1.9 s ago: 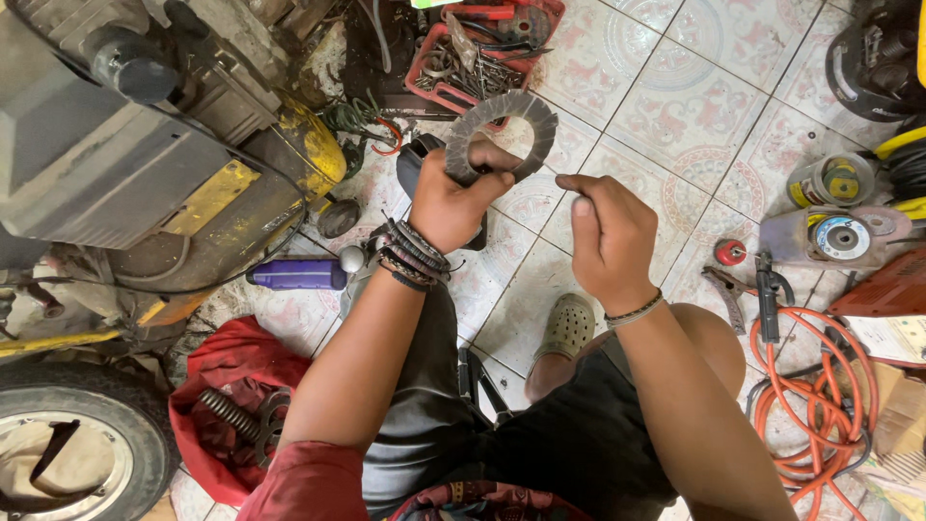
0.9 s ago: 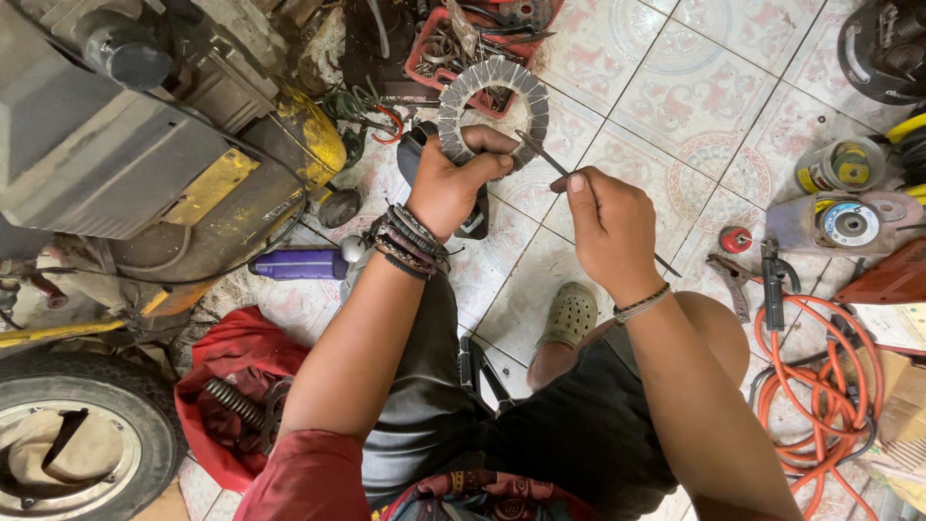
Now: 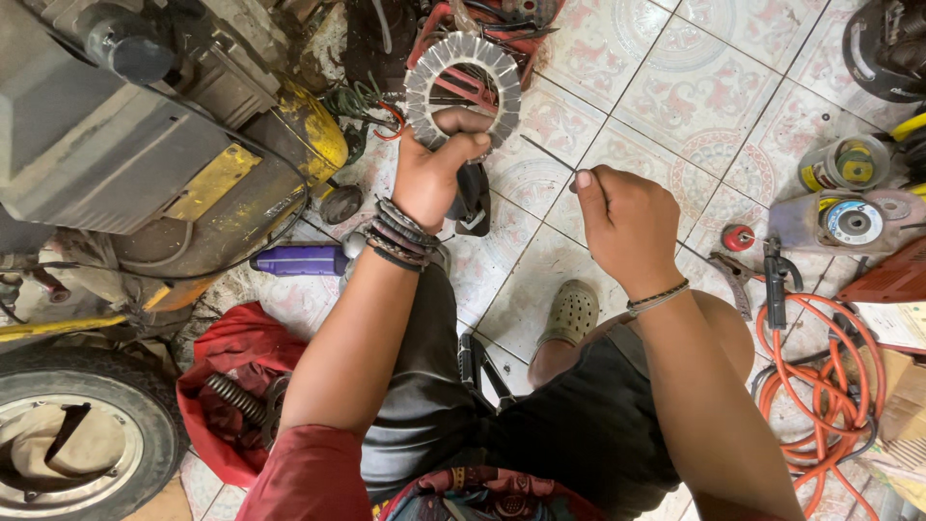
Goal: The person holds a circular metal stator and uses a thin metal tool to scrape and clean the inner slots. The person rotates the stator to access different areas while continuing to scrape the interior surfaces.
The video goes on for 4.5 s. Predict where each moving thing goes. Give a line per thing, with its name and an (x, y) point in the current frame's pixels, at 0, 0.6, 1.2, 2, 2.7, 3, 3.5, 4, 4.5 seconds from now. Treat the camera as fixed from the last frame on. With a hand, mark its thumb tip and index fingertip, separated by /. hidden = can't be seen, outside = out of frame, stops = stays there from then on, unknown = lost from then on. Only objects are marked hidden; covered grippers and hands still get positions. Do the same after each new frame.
grey segmented metal ring (stator): (463, 93) (469, 95) (458, 84) (472, 98) (443, 83) (466, 91) (494, 133) (541, 133) (546, 106)
thin flat metal blade: (561, 162) (562, 156) (544, 149) (548, 145) (553, 144) (558, 141) (565, 150) (593, 165) (580, 136)
left hand: (488, 140)/(490, 123) (495, 137)/(496, 121) (489, 119)/(493, 110) (507, 126)/(506, 115) (467, 124)/(474, 119) (489, 136)/(495, 128) (499, 175)/(505, 165) (523, 147)/(533, 156) (516, 140)/(516, 148)
right hand: (587, 175)/(586, 204) (595, 175)/(570, 176) (561, 181)/(552, 160) (569, 172)/(552, 146) (581, 169)/(562, 149) (582, 169)/(569, 149) (599, 165)/(575, 161) (571, 170)/(575, 200) (603, 157)/(583, 157)

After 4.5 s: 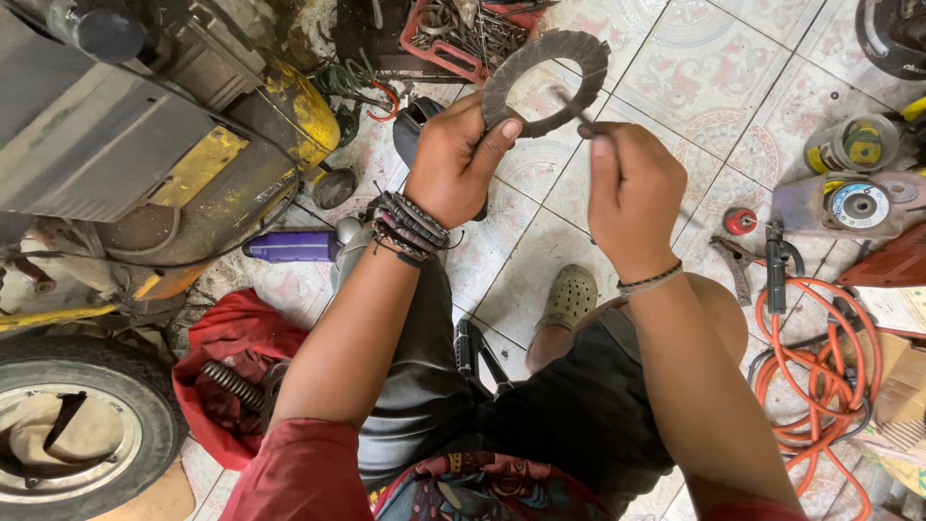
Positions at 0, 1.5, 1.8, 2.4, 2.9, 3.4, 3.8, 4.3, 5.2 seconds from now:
grey segmented metal ring (stator): (546, 84) (488, 48) (486, 47) (485, 39) (458, 31) (452, 38) (446, 35) (454, 37) (467, 34)
thin flat metal blade: (582, 116) (554, 124) (543, 144) (552, 115) (515, 66) (506, 74) (498, 71) (504, 67) (548, 105)
left hand: (512, 121)/(513, 129) (476, 93)/(478, 134) (475, 93)/(476, 132) (484, 85)/(498, 117) (471, 76)/(495, 109) (466, 76)/(487, 119) (461, 74)/(480, 121) (471, 76)/(485, 125) (467, 75)/(479, 108)
right hand: (605, 139)/(584, 139) (570, 154)/(556, 138) (549, 166)/(534, 145) (554, 154)/(544, 105) (535, 149)/(526, 79) (532, 162)/(520, 92) (525, 163)/(509, 91) (531, 163)/(514, 82) (547, 138)/(562, 78)

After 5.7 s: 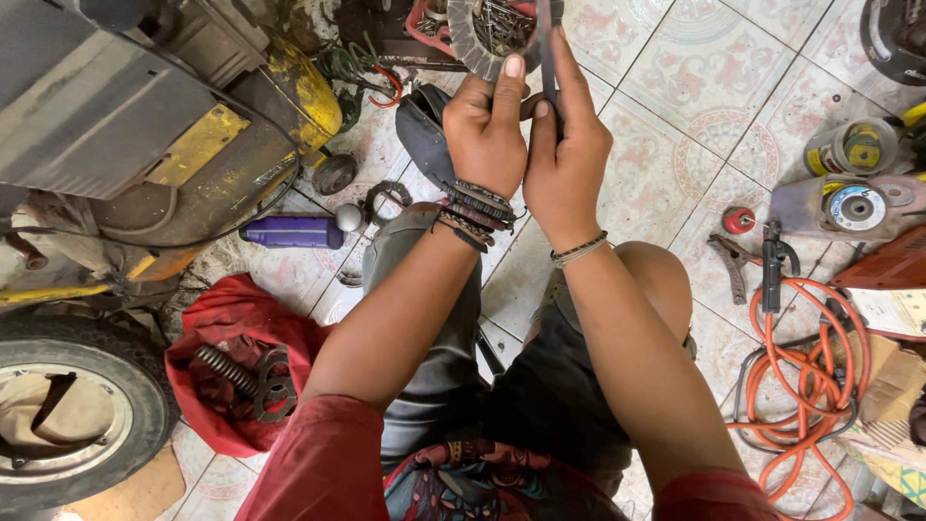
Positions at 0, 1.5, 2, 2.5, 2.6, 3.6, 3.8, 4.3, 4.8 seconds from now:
grey segmented metal ring (stator): (505, 20) (393, 18) (415, 14) (428, 17) (439, 18) (494, 24) (432, 16) (429, 10) (431, 3)
thin flat metal blade: (547, 69) (467, 75) (489, 71) (489, 62) (495, 57) (530, 42) (494, 70) (504, 63) (494, 69)
left hand: (512, 64)/(516, 115) (411, 43)/(436, 74) (427, 42)/(446, 82) (445, 45)/(455, 104) (454, 48)/(450, 112) (499, 70)/(522, 105) (445, 50)/(473, 89) stops
right hand: (551, 107)/(560, 38) (504, 149)/(481, 84) (513, 137)/(503, 80) (519, 145)/(501, 76) (523, 142)/(507, 73) (537, 128)/(540, 60) (520, 153)/(505, 82) (525, 141)/(515, 75) (521, 152)/(504, 82)

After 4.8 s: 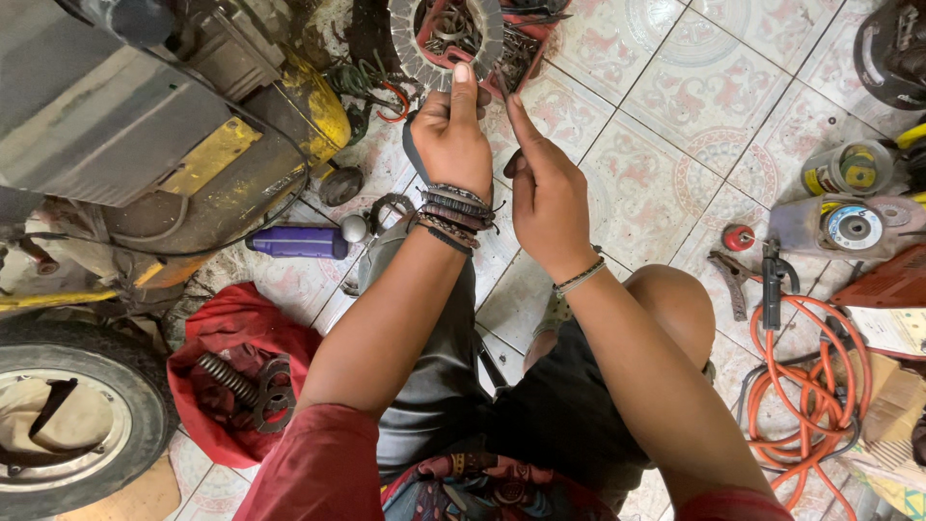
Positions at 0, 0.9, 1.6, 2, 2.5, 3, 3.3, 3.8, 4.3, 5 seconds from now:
grey segmented metal ring (stator): (446, 29) (472, 41) (459, 37) (468, 37) (470, 36) (463, 18) (493, 30) (503, 38) (495, 39) (503, 43)
thin flat metal blade: (505, 91) (519, 81) (509, 90) (516, 91) (515, 93) (528, 102) (563, 112) (539, 109) stops
left hand: (461, 70)/(487, 105) (484, 79)/(507, 114) (469, 73)/(493, 108) (480, 77)/(501, 113) (477, 77)/(502, 106) (463, 60)/(479, 94) (486, 77)/(502, 103) (479, 81)/(495, 109) stops
right hand: (528, 169)/(514, 104) (538, 161)/(527, 94) (531, 166)/(520, 99) (537, 169)/(524, 99) (540, 163)/(525, 103) (551, 155)/(537, 101) (579, 149)/(571, 100) (574, 161)/(549, 111) stops

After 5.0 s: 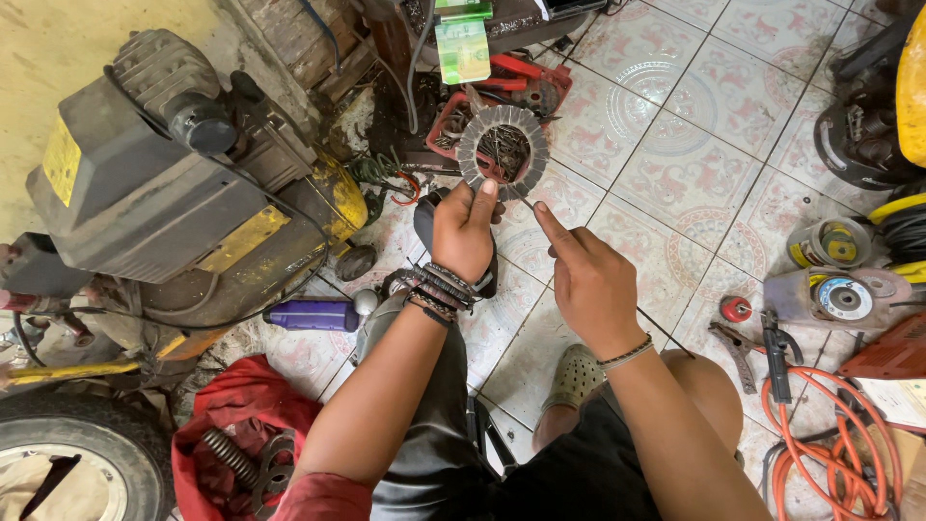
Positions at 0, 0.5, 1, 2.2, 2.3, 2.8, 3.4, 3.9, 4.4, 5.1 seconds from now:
grey segmented metal ring (stator): (502, 152) (466, 136) (499, 143) (510, 177) (514, 179) (519, 185) (531, 190) (547, 200) (498, 166) (497, 172)
thin flat metal blade: (530, 205) (527, 209) (572, 199) (570, 212) (569, 211) (564, 216) (564, 210) (574, 210) (569, 216) (560, 219)
left hand: (481, 182)/(495, 205) (459, 172)/(475, 194) (515, 186)/(519, 204) (537, 202)/(539, 188) (539, 202)/(541, 188) (542, 211)/(543, 198) (558, 218)/(560, 208) (570, 224)/(573, 215) (522, 188)/(529, 181) (523, 195)/(524, 184)
right hand: (570, 247)/(536, 207) (571, 254)/(537, 215) (575, 224)/(579, 180) (590, 229)/(555, 226) (590, 228)/(553, 228) (584, 223)/(546, 231) (586, 227)/(556, 235) (599, 229)/(567, 242) (588, 225)/(556, 239) (580, 226)/(544, 233)

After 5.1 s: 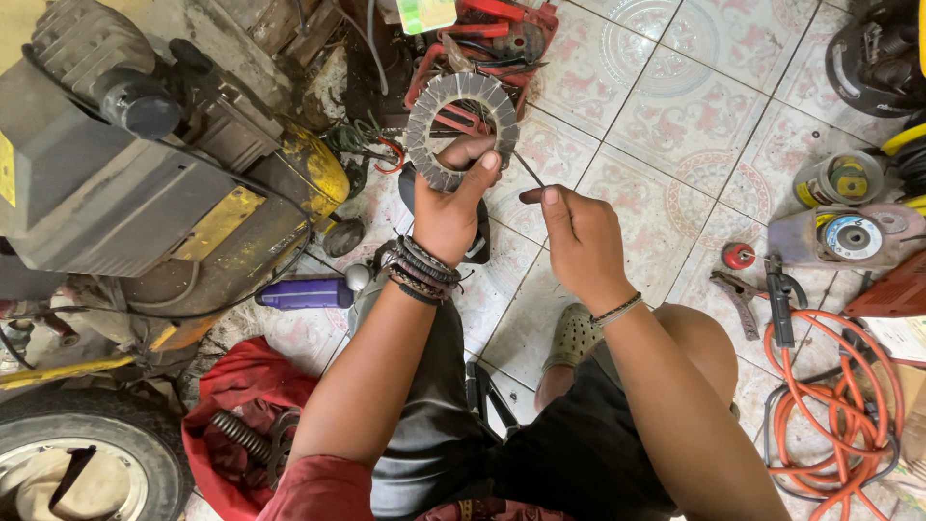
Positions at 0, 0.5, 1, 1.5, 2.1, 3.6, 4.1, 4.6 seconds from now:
grey segmented metal ring (stator): (462, 132) (495, 145) (490, 143) (498, 147) (517, 157) (503, 123) (492, 113) (471, 111)
thin flat metal blade: (537, 179) (544, 173) (544, 173) (544, 172) (550, 165) (536, 150) (537, 168) (523, 176)
left hand: (492, 156)/(493, 144) (524, 168)/(529, 164) (519, 162)/(527, 159) (523, 173)/(527, 168) (543, 179)/(546, 173) (519, 136)/(527, 143) (508, 118)/(518, 130) (490, 115)/(499, 128)
right hand: (557, 187)/(521, 196) (562, 179)/(531, 199) (564, 181)/(527, 196) (562, 177)/(526, 207) (576, 186)/(547, 210) (548, 151)/(554, 196) (547, 164)/(551, 200) (530, 176)/(544, 204)

